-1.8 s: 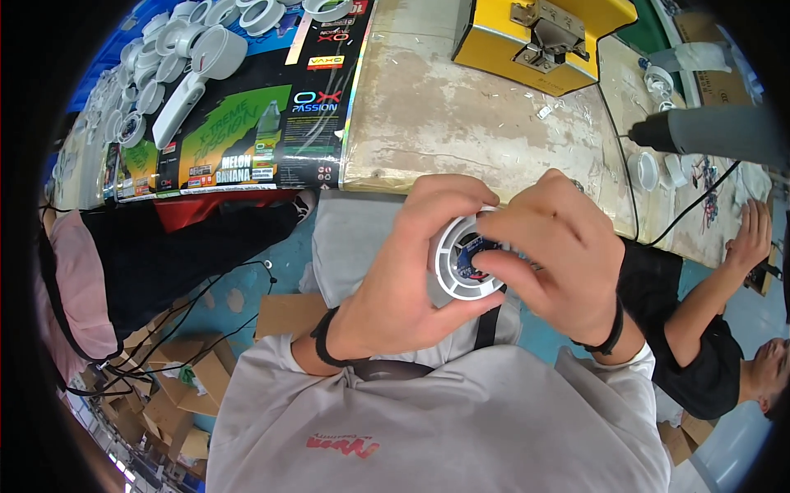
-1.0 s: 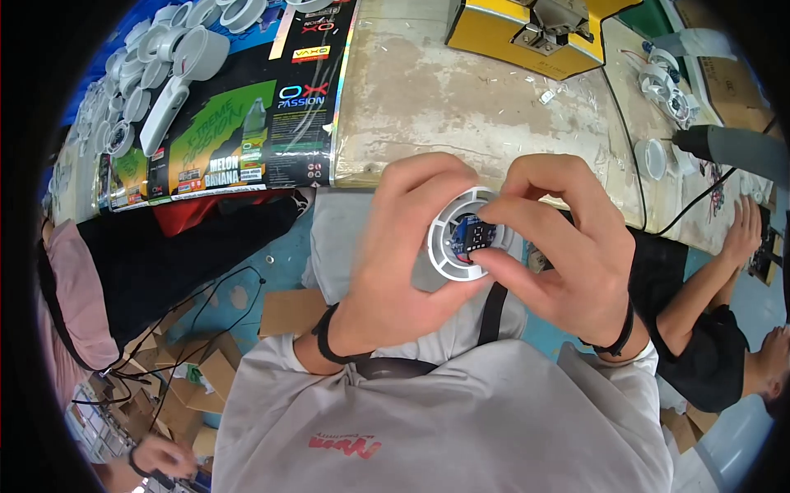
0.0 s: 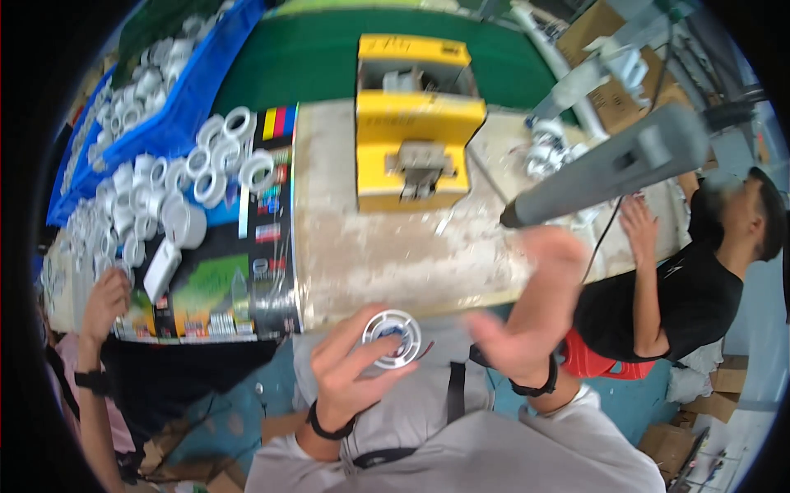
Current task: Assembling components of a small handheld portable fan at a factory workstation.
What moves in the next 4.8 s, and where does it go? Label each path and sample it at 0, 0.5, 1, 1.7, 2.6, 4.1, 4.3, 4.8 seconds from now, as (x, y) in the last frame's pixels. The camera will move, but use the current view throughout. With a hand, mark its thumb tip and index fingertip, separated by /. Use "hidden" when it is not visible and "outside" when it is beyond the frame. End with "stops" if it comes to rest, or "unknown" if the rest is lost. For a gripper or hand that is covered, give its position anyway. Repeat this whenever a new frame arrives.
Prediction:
white round fan housing: (391, 339) (362, 322) (373, 327) (399, 376) (399, 372) (388, 360) (389, 356) (384, 348)
small blue circuit board with wires: (393, 335) (365, 318) (372, 324) (400, 403) (410, 387) (397, 357) (396, 353) (385, 346)
grey electric screwdriver: (611, 166) (596, 142) (596, 192) (525, 220) (525, 220) (525, 220) (525, 220) (566, 163)
left hand: (410, 359)/(394, 338) (387, 347)/(364, 322) (398, 353)/(370, 329) (371, 408)/(363, 375) (417, 390)/(369, 386) (413, 379)/(386, 355) (413, 379)/(387, 348) (407, 375)/(383, 346)
right hand: (461, 309)/(515, 245) (525, 153)/(554, 98) (617, 244)/(551, 127) (397, 398)/(388, 400) (421, 389)/(410, 383) (398, 375)/(391, 344) (400, 368)/(391, 339) (537, 163)/(569, 117)

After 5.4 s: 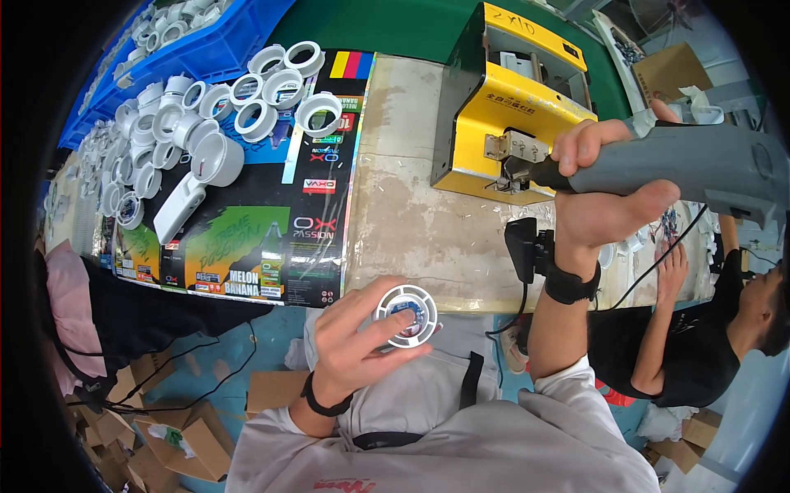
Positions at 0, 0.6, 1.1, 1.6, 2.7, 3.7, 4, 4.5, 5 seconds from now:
white round fan housing: (406, 316) (345, 263) (340, 263) (343, 261) (343, 259) (344, 260) (363, 279) (422, 329) (422, 331)
small blue circuit board with wires: (407, 313) (343, 265) (337, 261) (341, 258) (341, 259) (343, 260) (361, 274) (422, 313) (425, 317)
grey electric screwdriver: (667, 164) (677, 157) (678, 173) (671, 157) (696, 164) (658, 119) (692, 197) (640, 386) (620, 365)
left hand: (427, 347)/(405, 316) (353, 288)/(338, 260) (347, 283)/(332, 257) (350, 280)/(336, 256) (352, 281)/(335, 255) (364, 283)/(339, 256) (386, 301)/(359, 273) (443, 348)/(423, 319) (445, 350)/(421, 322)
right hand: (684, 194)/(640, 93) (641, 151)/(650, 144) (639, 160)/(647, 148) (628, 153)/(662, 147) (693, 195)/(658, 101) (643, 144)/(594, 74) (715, 249)/(630, 101) (678, 447)/(638, 189) (629, 394)/(560, 198)

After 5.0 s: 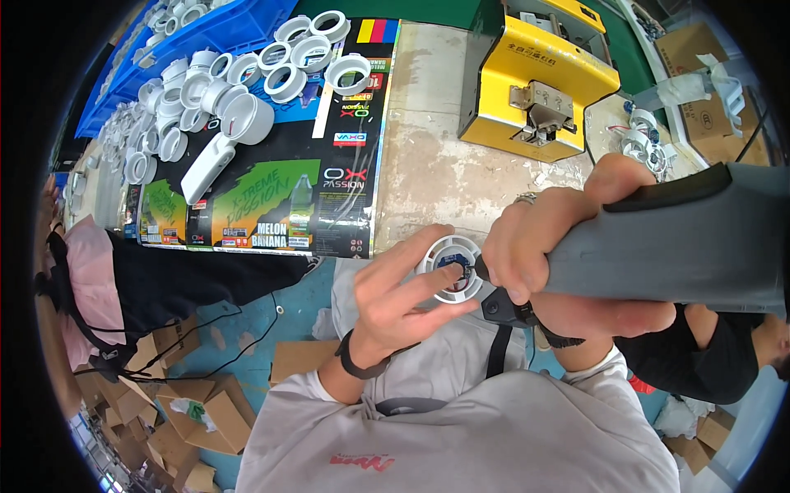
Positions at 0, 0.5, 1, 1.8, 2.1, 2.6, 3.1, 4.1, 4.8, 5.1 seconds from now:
white round fan housing: (453, 269) (316, 188) (224, 168) (224, 168) (224, 168) (224, 168) hidden hidden hidden hidden
small blue circuit board with wires: (456, 265) (320, 187) hidden hidden hidden hidden hidden hidden hidden hidden
grey electric screwdriver: (667, 246) (716, 235) (679, 177) stops
left hand: (474, 301)/(451, 269) (342, 200)/(316, 186) (319, 244)/(291, 223) (377, 251)/(367, 241) (382, 229)/(364, 191) (386, 175)/(381, 164) (378, 211)/(383, 202) (372, 213)/(378, 206) (357, 208)/(363, 204) (340, 208)/(345, 202)
right hand: (671, 324)/(586, 124) (739, 301)/(706, 174) (522, 453)/(547, 427) unknown

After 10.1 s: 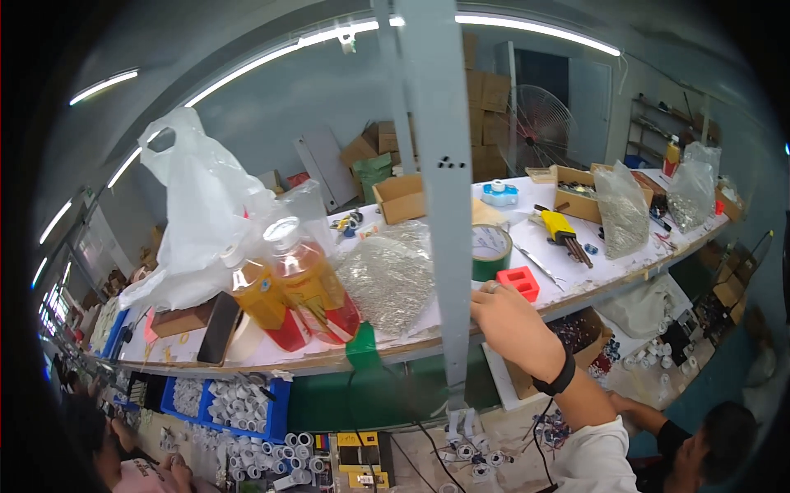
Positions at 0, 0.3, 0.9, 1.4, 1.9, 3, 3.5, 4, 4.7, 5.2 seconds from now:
small green part: hidden hidden (431, 486) (396, 413) (388, 411) hidden hidden hidden hidden hidden
left hand: outside outside (329, 474)/(330, 473) (361, 450)/(358, 433) (363, 452)/(367, 433) (363, 454)/(368, 436) (365, 454)/(368, 436) (338, 441)/(336, 423) (315, 448)/(317, 436) outside
right hand: (480, 317)/(468, 311) (521, 354)/(515, 344) (439, 483)/(428, 478) (394, 417)/(393, 413) (390, 411)/(388, 409) (370, 440)/(366, 435) (367, 438)/(364, 435) (367, 397)/(363, 396) (354, 416)/(345, 401) outside

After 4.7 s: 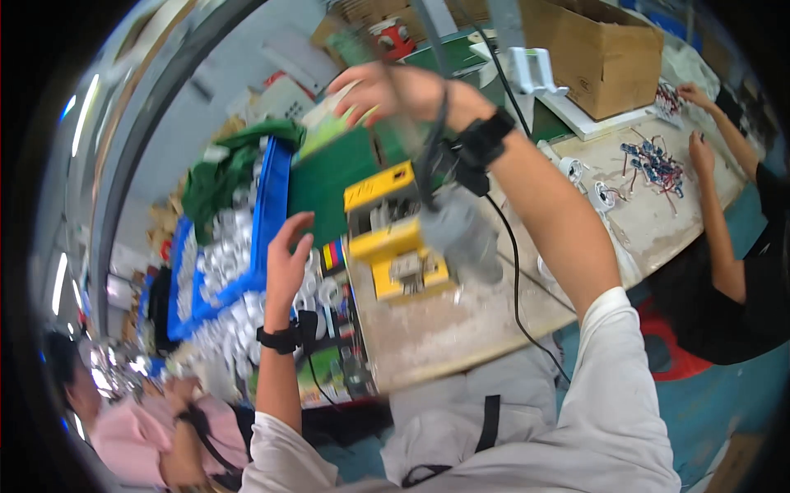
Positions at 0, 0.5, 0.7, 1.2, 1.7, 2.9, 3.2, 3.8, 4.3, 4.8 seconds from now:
left hand: (314, 237)/(315, 213) (354, 415)/(357, 408) (388, 431)/(392, 428) (401, 486)/(405, 486) outside (431, 484)/(432, 482) (430, 490)/(431, 489) (314, 408)/(316, 407) (332, 397)/(336, 397) (393, 423)/(397, 425)
right hand: (356, 99)/(342, 93) (567, 390)/(552, 391) (591, 439)/(580, 442) (567, 444)/(552, 432) outside/(648, 492) (621, 455)/(619, 448) (595, 458)/(594, 451) (430, 323)/(426, 316) (451, 309)/(449, 297) (583, 380)/(584, 380)

